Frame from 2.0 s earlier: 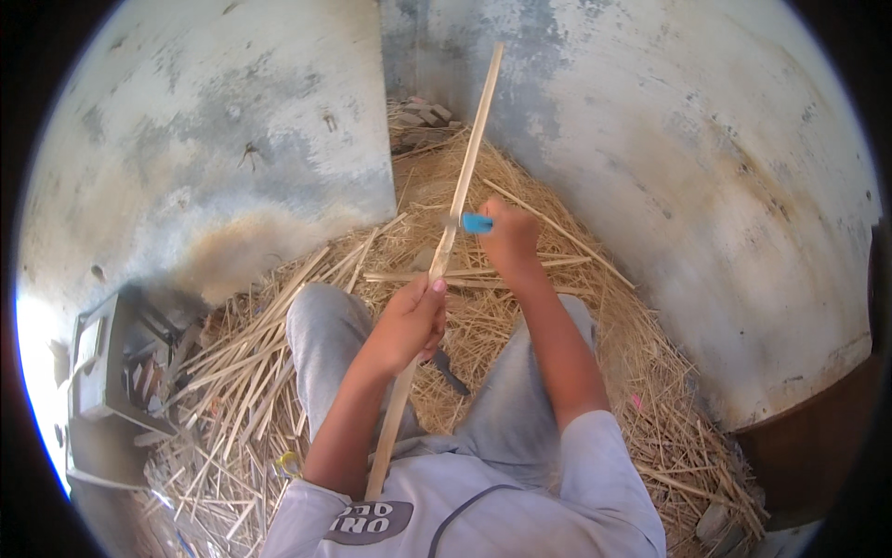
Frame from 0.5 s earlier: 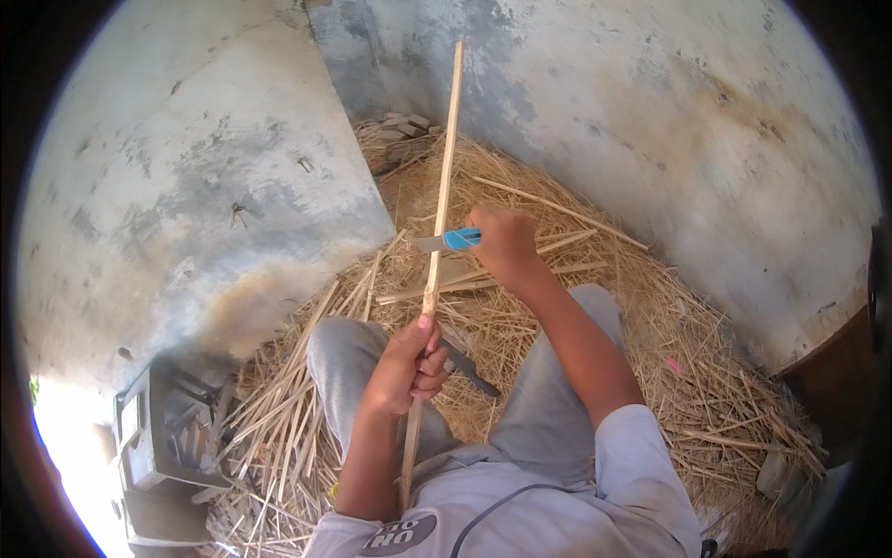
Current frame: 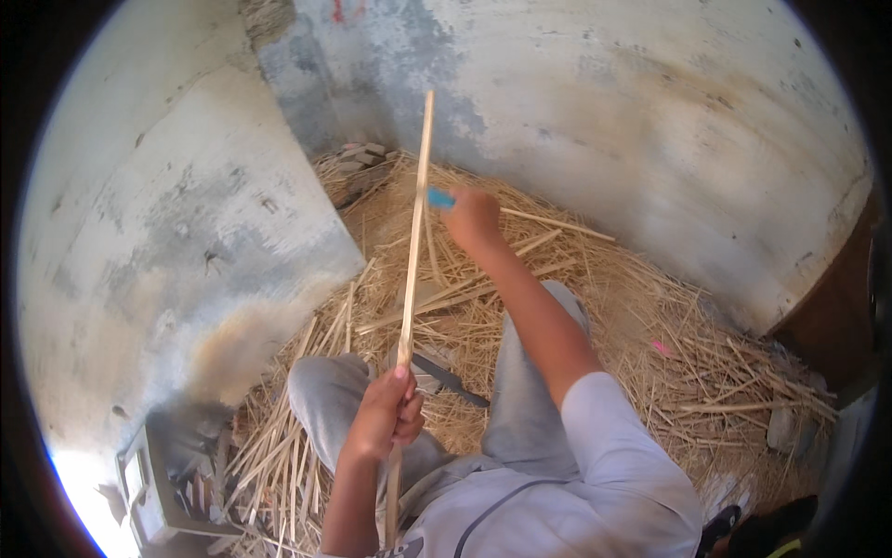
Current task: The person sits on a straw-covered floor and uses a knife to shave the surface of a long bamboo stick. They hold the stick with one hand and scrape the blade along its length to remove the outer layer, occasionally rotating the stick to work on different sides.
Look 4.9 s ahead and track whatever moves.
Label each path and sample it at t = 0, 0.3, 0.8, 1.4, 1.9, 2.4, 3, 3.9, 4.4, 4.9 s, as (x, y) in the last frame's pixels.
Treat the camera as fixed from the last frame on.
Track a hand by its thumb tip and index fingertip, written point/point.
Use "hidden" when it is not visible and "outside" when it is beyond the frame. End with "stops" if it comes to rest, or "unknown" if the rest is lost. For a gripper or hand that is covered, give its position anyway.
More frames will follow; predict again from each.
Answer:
long bamboo stick: (407, 332) (487, 389) (363, 334) (378, 318) (395, 348) (393, 414) (374, 351) (487, 392) (347, 353) (426, 356)
blue utility knife: (440, 199) (548, 156) (406, 258) (402, 265) (457, 186) (431, 233) (392, 307) (383, 292) (379, 285) (466, 178)
left hand: (400, 370)/(405, 399) (408, 476)/(409, 496) (369, 361)/(370, 374) (383, 360)/(378, 358) (390, 442)/(389, 435) (375, 530)/(370, 538) (379, 390)/(384, 407) (419, 488)/(411, 491) (355, 400)/(367, 423) (417, 420)/(424, 448)
right hand: (447, 207)/(451, 209) (518, 172)/(519, 180) (420, 264)/(428, 263) (419, 252)/(420, 253) (475, 194)/(477, 200) (522, 193)/(529, 200) (409, 300)/(412, 297) (529, 181)/(533, 187) (394, 284)/(394, 281) (478, 196)/(480, 196)

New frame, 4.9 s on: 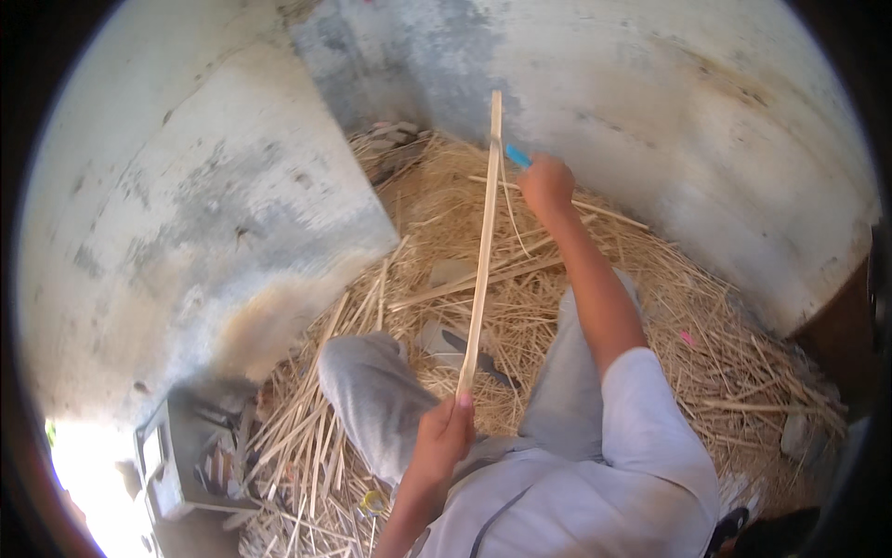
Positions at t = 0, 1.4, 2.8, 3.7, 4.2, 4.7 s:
long bamboo stick: (475, 332) (471, 290) (456, 329) (406, 296) (422, 280) (400, 313)
blue utility knife: (517, 156) (497, 173) (498, 171) (423, 269) (430, 209) (498, 157)
left hand: (462, 396)/(466, 425) (474, 334)/(467, 351) (447, 424)/(450, 444) (413, 319)/(421, 344) (428, 312)/(431, 334) (408, 369)/(414, 390)
right hand: (528, 175)/(530, 175) (509, 180)/(512, 182) (506, 185)/(512, 187) (441, 254)/(446, 254) (439, 212)/(442, 209) (486, 160)/(497, 187)

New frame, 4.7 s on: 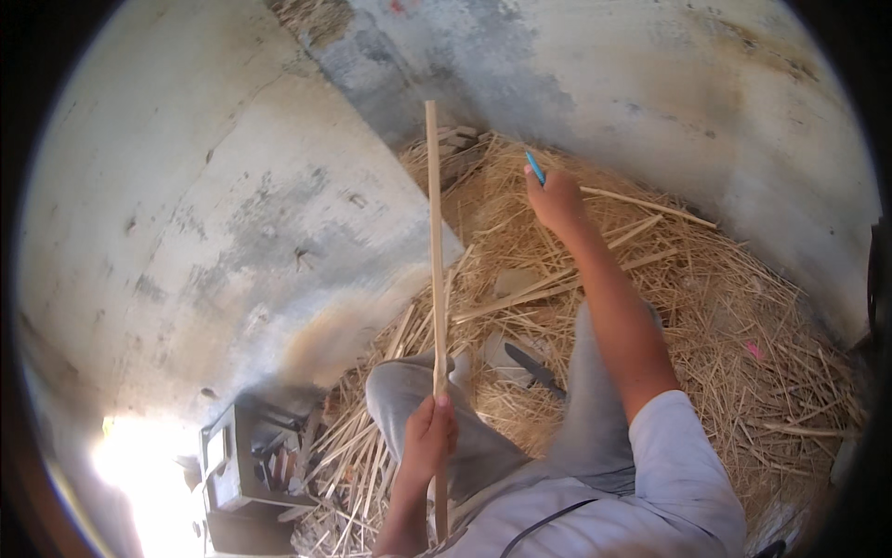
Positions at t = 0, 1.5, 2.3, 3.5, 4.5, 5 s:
long bamboo stick: (440, 342) (526, 341) (494, 350) (478, 351) (468, 384) (450, 352)
blue utility knife: (537, 169) (570, 143) (530, 204) (520, 201) (594, 157) (467, 311)
left hand: (447, 397)/(453, 417) (502, 440)/(494, 448) (481, 427)/(479, 434) (467, 426)/(468, 440) (462, 469)/(467, 481) (477, 399)/(465, 413)
right hand: (524, 173)/(539, 201) (567, 163)/(570, 174) (542, 220)/(556, 227) (527, 207)/(540, 221) (589, 172)/(596, 185) (471, 299)/(479, 299)

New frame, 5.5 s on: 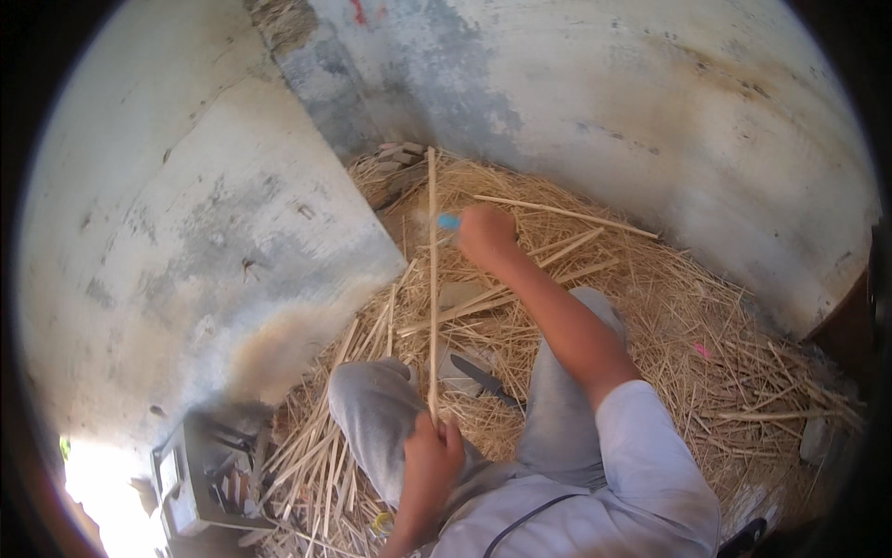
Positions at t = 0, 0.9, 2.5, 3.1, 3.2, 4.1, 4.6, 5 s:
long bamboo stick: (433, 363) (408, 344) (429, 369) (376, 224) (367, 217) (420, 328) (420, 328) (415, 322)
blue utility knife: (447, 222) (427, 269) (541, 182) (487, 288) (481, 291) (483, 242) (462, 260) (440, 290)
left hand: (462, 426)/(445, 439) (416, 392)/(412, 397) (427, 448)/(430, 456) (378, 227)/(391, 241) (368, 221)/(382, 233) (468, 367)/(465, 361) (417, 347)/(426, 371) (412, 335)/(425, 360)
right hand: (473, 225)/(482, 229) (442, 256)/(447, 258) (536, 184)/(549, 203) (460, 297)/(469, 323) (451, 305)/(459, 331) (454, 242)/(463, 262) (450, 256)/(468, 259) (450, 272)/(456, 277)

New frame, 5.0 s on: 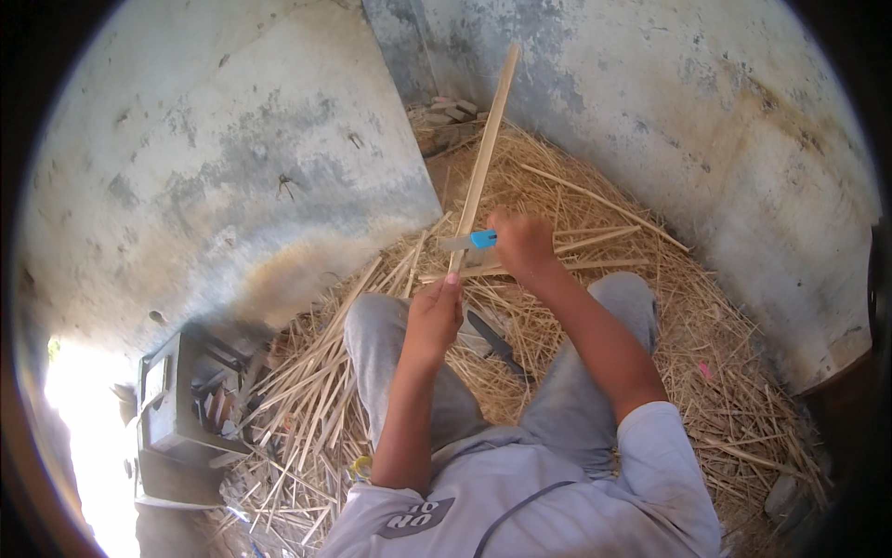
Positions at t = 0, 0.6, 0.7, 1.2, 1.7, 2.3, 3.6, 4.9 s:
long bamboo stick: (457, 262) (491, 263) (502, 280) (449, 286) (438, 257) (481, 291) (469, 292) (473, 310)
blue utility knife: (482, 240) (548, 146) (566, 146) (541, 169) (470, 226) (550, 142) (501, 200) (546, 151)
left hand: (451, 274)/(458, 302) (476, 306)/(478, 337) (480, 330)/(483, 357) (440, 318)/(446, 336) (443, 266)/(443, 286) (469, 328)/(460, 340) (468, 316)/(475, 335) (453, 367)/(454, 390)
right hand: (496, 225)/(501, 231) (557, 159)/(560, 159) (573, 142)/(577, 147) (546, 178)/(555, 183) (485, 227)/(488, 225) (554, 155)/(560, 157) (514, 217)/(520, 216) (559, 157)/(563, 168)

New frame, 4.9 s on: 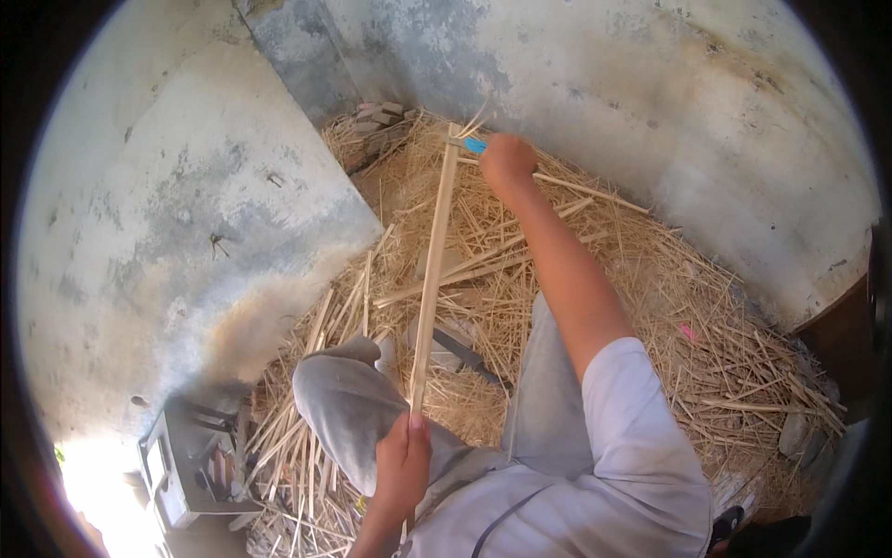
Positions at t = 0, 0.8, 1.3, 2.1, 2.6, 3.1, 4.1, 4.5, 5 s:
long bamboo stick: (422, 349) (349, 285) (370, 273) (443, 275) (369, 299) (388, 308) (385, 314) stops
blue utility knife: (475, 146) (385, 258) (398, 227) (558, 123) (496, 190) (501, 210) (528, 182) (560, 192) (528, 185)
left hand: (414, 415)/(422, 434) (347, 304)/(360, 340) (365, 293)/(385, 334) (429, 314)/(429, 353) (366, 314)/(366, 345) (367, 337)/(368, 361) (363, 340)/(365, 367) (357, 341)/(362, 369) (364, 340)/(365, 367)
right hand: (490, 150)/(497, 161) (376, 253)/(390, 251) (390, 197)/(399, 207) (536, 129)/(538, 149) (470, 171)/(466, 186) (468, 202)/(492, 212) (496, 164)/(498, 175) (547, 152)/(534, 165) (542, 143)/(509, 146)

